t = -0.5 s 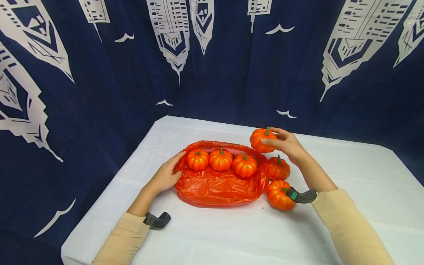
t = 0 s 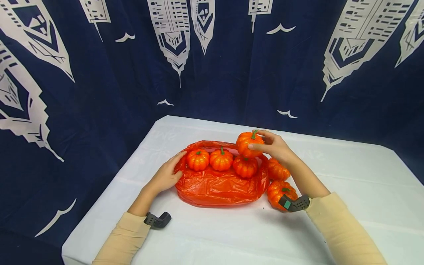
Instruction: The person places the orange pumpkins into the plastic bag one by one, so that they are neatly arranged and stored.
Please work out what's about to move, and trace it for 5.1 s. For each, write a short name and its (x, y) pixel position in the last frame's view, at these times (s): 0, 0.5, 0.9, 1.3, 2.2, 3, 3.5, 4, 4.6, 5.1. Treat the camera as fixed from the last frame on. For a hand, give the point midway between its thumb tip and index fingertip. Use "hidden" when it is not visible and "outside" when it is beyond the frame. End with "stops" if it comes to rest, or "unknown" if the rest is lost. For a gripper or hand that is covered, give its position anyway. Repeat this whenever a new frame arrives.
small orange pumpkin: (250, 145) (235, 151) (224, 158) (213, 167) (198, 180) (196, 182) stops
right hand: (256, 138) (240, 145) (230, 152) (218, 160) (203, 171) (200, 176) (199, 177) (203, 173) (222, 167) (242, 160)

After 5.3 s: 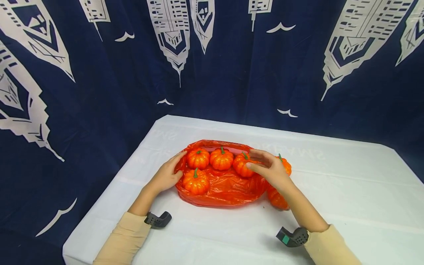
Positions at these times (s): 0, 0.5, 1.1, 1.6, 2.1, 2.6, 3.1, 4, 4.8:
small orange pumpkin: (284, 166) (284, 166) (284, 166) (284, 166) (278, 168) (279, 168) (280, 166) (276, 157) (242, 163)
right hand: (253, 157) (277, 151) (292, 152) (287, 158) (284, 161) (284, 161) (287, 158) (284, 149) (248, 156)

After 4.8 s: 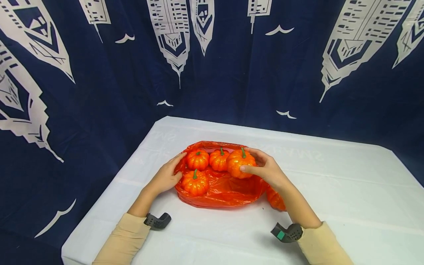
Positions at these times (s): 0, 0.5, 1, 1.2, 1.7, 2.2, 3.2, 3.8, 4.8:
small orange pumpkin: (241, 164) (229, 172) (223, 178) (221, 179) (221, 181) stops
right hand: (247, 157) (234, 165) (228, 171) (227, 172) (227, 174) (225, 176) (224, 176) (229, 171) (256, 160)

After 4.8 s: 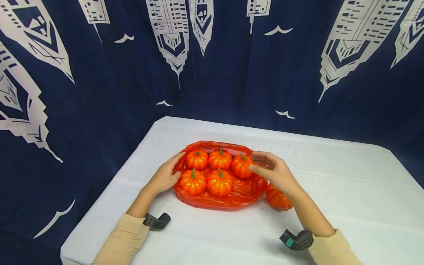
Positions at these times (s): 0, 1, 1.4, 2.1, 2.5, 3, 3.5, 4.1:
small orange pumpkin: (280, 197) (280, 197) (280, 197) (281, 196) (281, 196) (280, 195) (281, 194) (272, 183)
right hand: (255, 160) (288, 172) (289, 178) (286, 184) (286, 184) (284, 188) (285, 187) (276, 176)

